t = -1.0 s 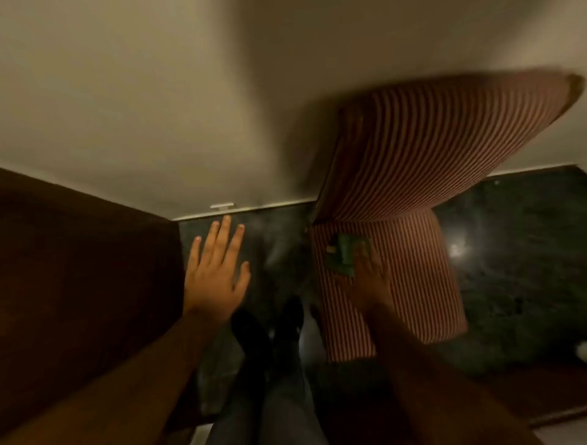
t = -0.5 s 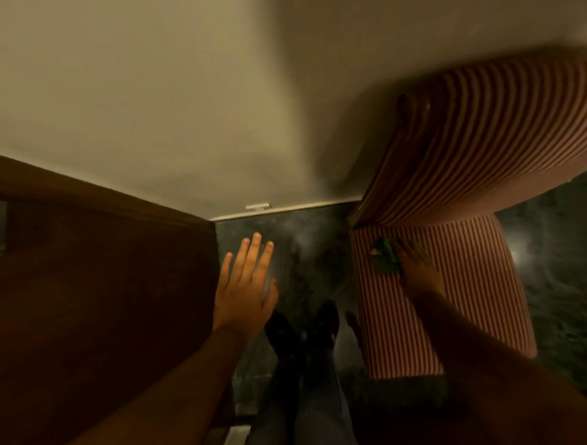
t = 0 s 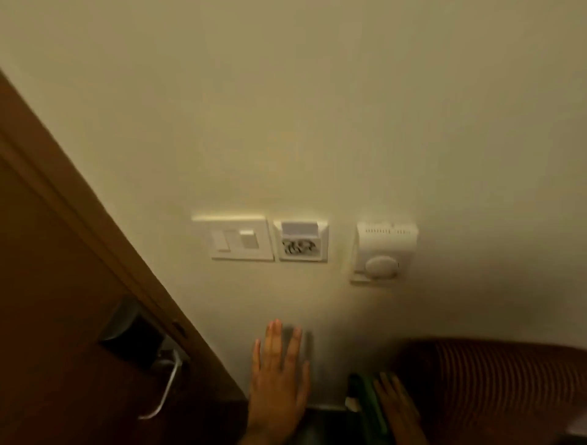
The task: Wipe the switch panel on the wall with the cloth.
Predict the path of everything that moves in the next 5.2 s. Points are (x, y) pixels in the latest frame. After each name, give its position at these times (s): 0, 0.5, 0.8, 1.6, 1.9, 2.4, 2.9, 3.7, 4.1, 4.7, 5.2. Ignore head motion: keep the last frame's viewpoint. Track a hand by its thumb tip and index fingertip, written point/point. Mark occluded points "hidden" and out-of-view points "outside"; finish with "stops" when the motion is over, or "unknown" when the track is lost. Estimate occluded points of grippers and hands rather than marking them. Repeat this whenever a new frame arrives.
green folded cloth: (369, 408) (314, 316) (305, 297) (284, 285) (310, 278) (314, 279) (314, 282) (303, 275) (316, 272) (311, 276) (316, 270)
left hand: (303, 354)/(290, 313) (255, 175)/(210, 111) (251, 135)/(220, 66) (261, 150)/(237, 92) (261, 149)/(238, 92) (259, 150)/(237, 95) (256, 150)/(236, 93) (256, 150)/(237, 95) (252, 148)/(221, 87) (256, 149)/(223, 96) (256, 147)/(224, 97)
right hand: (384, 403)/(374, 371) (321, 336)/(312, 287) (313, 310)/(310, 268) (286, 290)/(280, 262) (308, 289)/(309, 256) (312, 288)/(316, 255) (306, 286)/(311, 257) (302, 286)/(298, 253) (316, 282)/(315, 249) (304, 282)/(306, 255) (312, 273)/(313, 248)

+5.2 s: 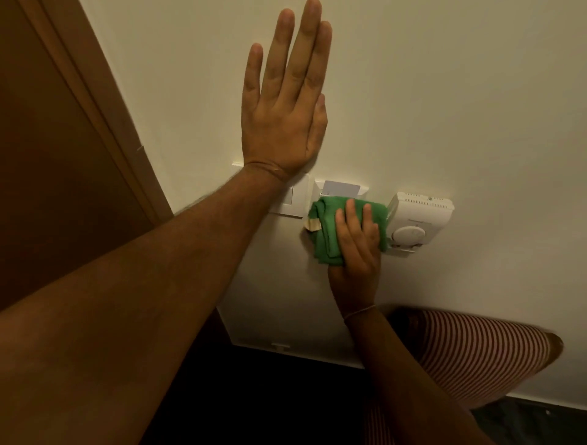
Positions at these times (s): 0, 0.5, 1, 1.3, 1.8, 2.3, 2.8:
green folded cloth: (347, 229) (335, 241) (345, 233) (312, 221) (323, 231) (352, 287) (412, 427)
left hand: (313, 94)/(308, 27) (315, 90)/(304, 30) (311, 88)/(298, 28) (310, 85)/(296, 21) (309, 88)/(298, 24) (302, 160)/(282, 103) (351, 406)/(346, 371)
right hand: (343, 232)/(349, 208) (329, 244)/(323, 220) (335, 235)/(344, 211) (300, 233)/(299, 201) (318, 235)/(308, 215) (349, 293)/(339, 272) (412, 440)/(406, 406)

